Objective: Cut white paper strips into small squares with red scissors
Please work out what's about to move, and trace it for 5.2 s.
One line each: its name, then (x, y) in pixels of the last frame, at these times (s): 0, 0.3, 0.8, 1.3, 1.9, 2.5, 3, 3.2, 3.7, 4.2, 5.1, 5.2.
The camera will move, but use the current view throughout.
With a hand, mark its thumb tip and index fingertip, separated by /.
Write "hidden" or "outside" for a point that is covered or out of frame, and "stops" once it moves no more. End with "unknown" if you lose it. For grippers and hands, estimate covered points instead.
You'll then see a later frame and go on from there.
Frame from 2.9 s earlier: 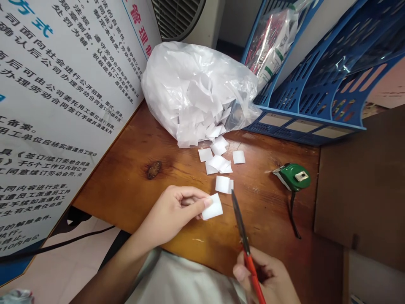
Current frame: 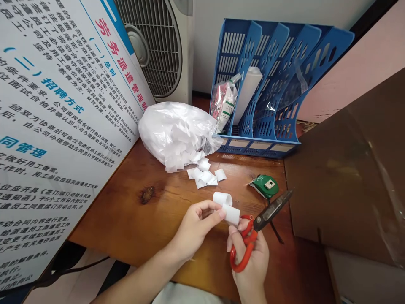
red-handled scissors: (257, 225) (278, 227) (277, 214) (264, 232) (278, 218) (257, 207) (270, 210) (269, 208) (261, 204) (259, 204) (257, 200) (258, 200)
white paper strip: (227, 208) (224, 218) (235, 222) (231, 227) (238, 223) (237, 227) (236, 224) (235, 221) (234, 220) (237, 221) (237, 217) (237, 217)
left hand: (228, 212)/(225, 214) (222, 227)/(219, 230) (227, 232)/(221, 232) (225, 226)/(222, 228) (227, 226)/(223, 230) (228, 224)/(227, 228) (232, 227)/(225, 205) (234, 230)/(226, 219) (228, 227)/(230, 216) (233, 224)/(229, 211) (229, 222)/(225, 209) (227, 221)/(226, 211)
right hand: (231, 224)/(239, 232) (243, 225)/(255, 230) (248, 214)/(255, 218) (236, 223)/(250, 229) (249, 215)/(258, 222) (238, 228)/(242, 219) (238, 223)/(249, 214) (236, 223)/(248, 214) (236, 223)/(243, 213) (238, 221)/(241, 208) (233, 220)/(239, 208) (233, 220)/(238, 210)

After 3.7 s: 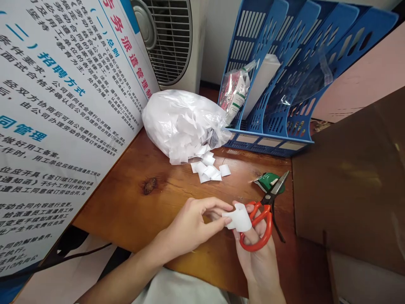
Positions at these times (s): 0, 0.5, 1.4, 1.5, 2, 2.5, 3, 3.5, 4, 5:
red-handled scissors: (267, 202) (265, 202) (263, 198) (264, 198) (262, 199) (260, 198) (263, 200) (260, 198) stops
left hand: (232, 223)/(235, 213) (238, 221)/(234, 207) (233, 218)/(229, 205) (232, 217)/(230, 207) (231, 224)/(235, 217) (234, 223)/(227, 219) (231, 215)/(227, 196) (229, 216)/(226, 203) (229, 218)/(227, 211) (226, 212)/(227, 216)
right hand: (241, 219)/(247, 210) (242, 218)/(245, 205) (237, 216)/(243, 205) (236, 216)/(242, 206) (240, 222)/(244, 208) (240, 222)/(243, 209) (237, 219)/(243, 207) (233, 218)/(240, 209) (232, 217)/(241, 206) (236, 209)/(239, 208)

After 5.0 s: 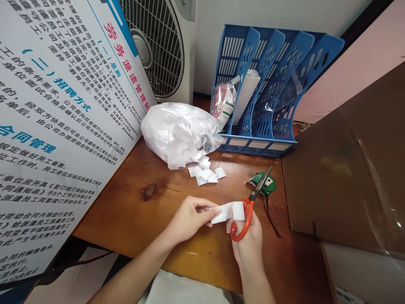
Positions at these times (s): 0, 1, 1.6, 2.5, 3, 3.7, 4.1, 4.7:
red-handled scissors: (252, 198) hidden (238, 259) (269, 265) (250, 217) (252, 205) (255, 208) (263, 209)
white paper strip: (228, 212) (213, 202) (215, 204) (209, 199) (230, 201) (224, 204) (226, 206) (226, 219)
left hand: (222, 210)/(224, 215) (211, 205)/(213, 206) (212, 206)/(213, 207) (207, 200)/(208, 200) (219, 212)/(223, 212) (220, 212)/(224, 213) (222, 215)/(224, 220) (225, 222)/(227, 224)

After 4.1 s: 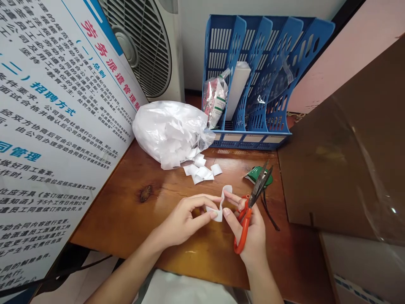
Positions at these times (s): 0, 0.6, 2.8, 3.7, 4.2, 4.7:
red-handled scissors: (250, 203) (258, 204) hidden hidden hidden (235, 249)
white paper strip: (221, 203) (221, 217) (205, 189) (211, 200) stops
left hand: (217, 213)/(219, 218) (220, 220)/(222, 222) (199, 191)/(201, 188) (207, 200)/(209, 203) (208, 202)/(210, 207) (209, 203)/(210, 208)

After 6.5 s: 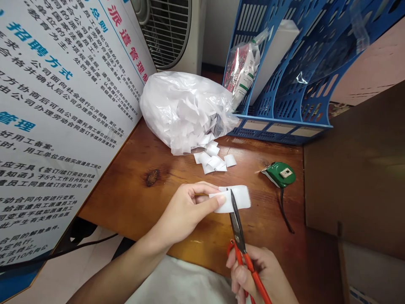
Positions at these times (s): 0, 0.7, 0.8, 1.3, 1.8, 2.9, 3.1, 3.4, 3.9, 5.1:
red-handled scissors: (240, 243) (236, 238) (238, 241) (273, 202) (290, 198) (275, 211) (285, 205) (287, 195) stops
white paper strip: (230, 198) (228, 195) (229, 192) (236, 201) (252, 188) (245, 196) (246, 198) (247, 201) stops
small white paper square: hidden hidden hidden (224, 215) (220, 196) (217, 177) stops
left hand: (228, 197)/(229, 202) (225, 195)/(228, 200) (221, 194)/(223, 198) (226, 211)/(225, 214) (221, 195)/(222, 198) (250, 195)/(245, 197) (251, 203)/(246, 205) (249, 210)/(246, 213) (241, 197)/(236, 199) (240, 205)/(234, 204)
right hand: (231, 266)/(229, 272) (219, 252)/(227, 269) (221, 256)/(234, 271) (241, 211)/(251, 219) (249, 195)/(264, 203) (249, 203)/(257, 208) (251, 199)/(264, 204) (253, 198)/(260, 202) (251, 201)/(263, 206) (251, 201)/(262, 208)

